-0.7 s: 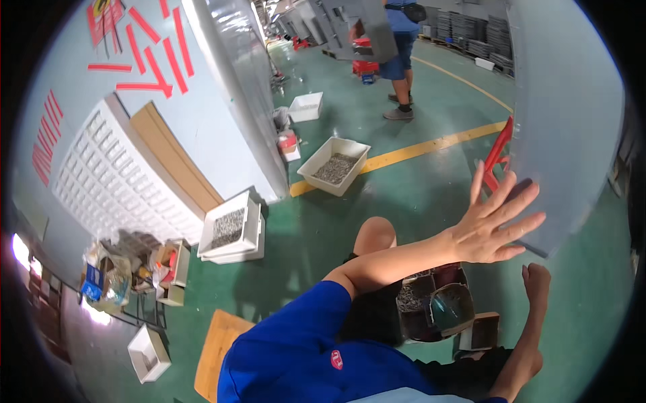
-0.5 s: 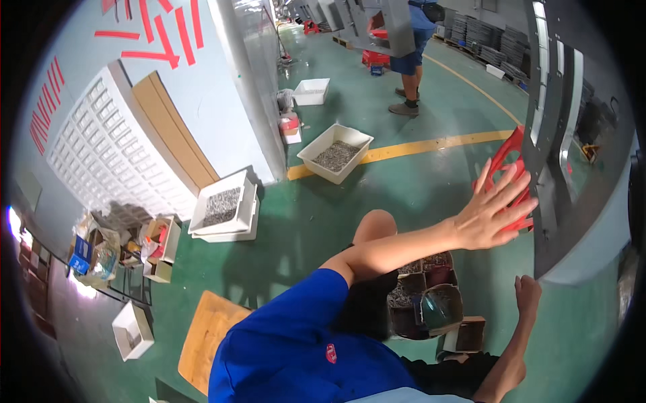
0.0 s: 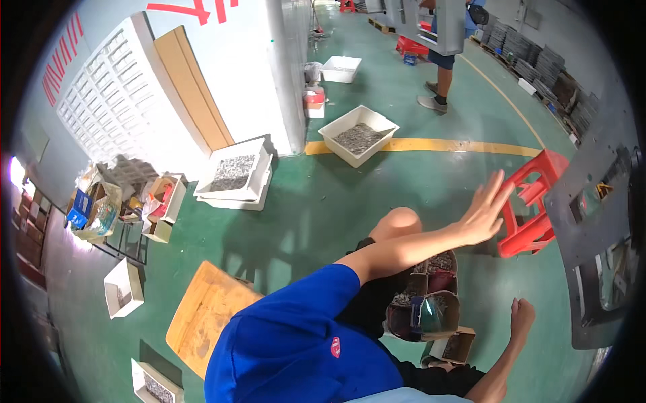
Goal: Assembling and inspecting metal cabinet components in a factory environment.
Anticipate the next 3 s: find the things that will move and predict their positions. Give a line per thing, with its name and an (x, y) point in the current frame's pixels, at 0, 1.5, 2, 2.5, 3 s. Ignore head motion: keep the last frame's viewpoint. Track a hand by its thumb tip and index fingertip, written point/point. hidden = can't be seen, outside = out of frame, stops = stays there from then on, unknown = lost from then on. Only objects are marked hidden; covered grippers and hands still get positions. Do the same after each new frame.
left hand: (499, 219)/(510, 184) (498, 251)/(529, 235) (494, 252)/(520, 230) (493, 250)/(516, 228) (488, 250)/(512, 228)

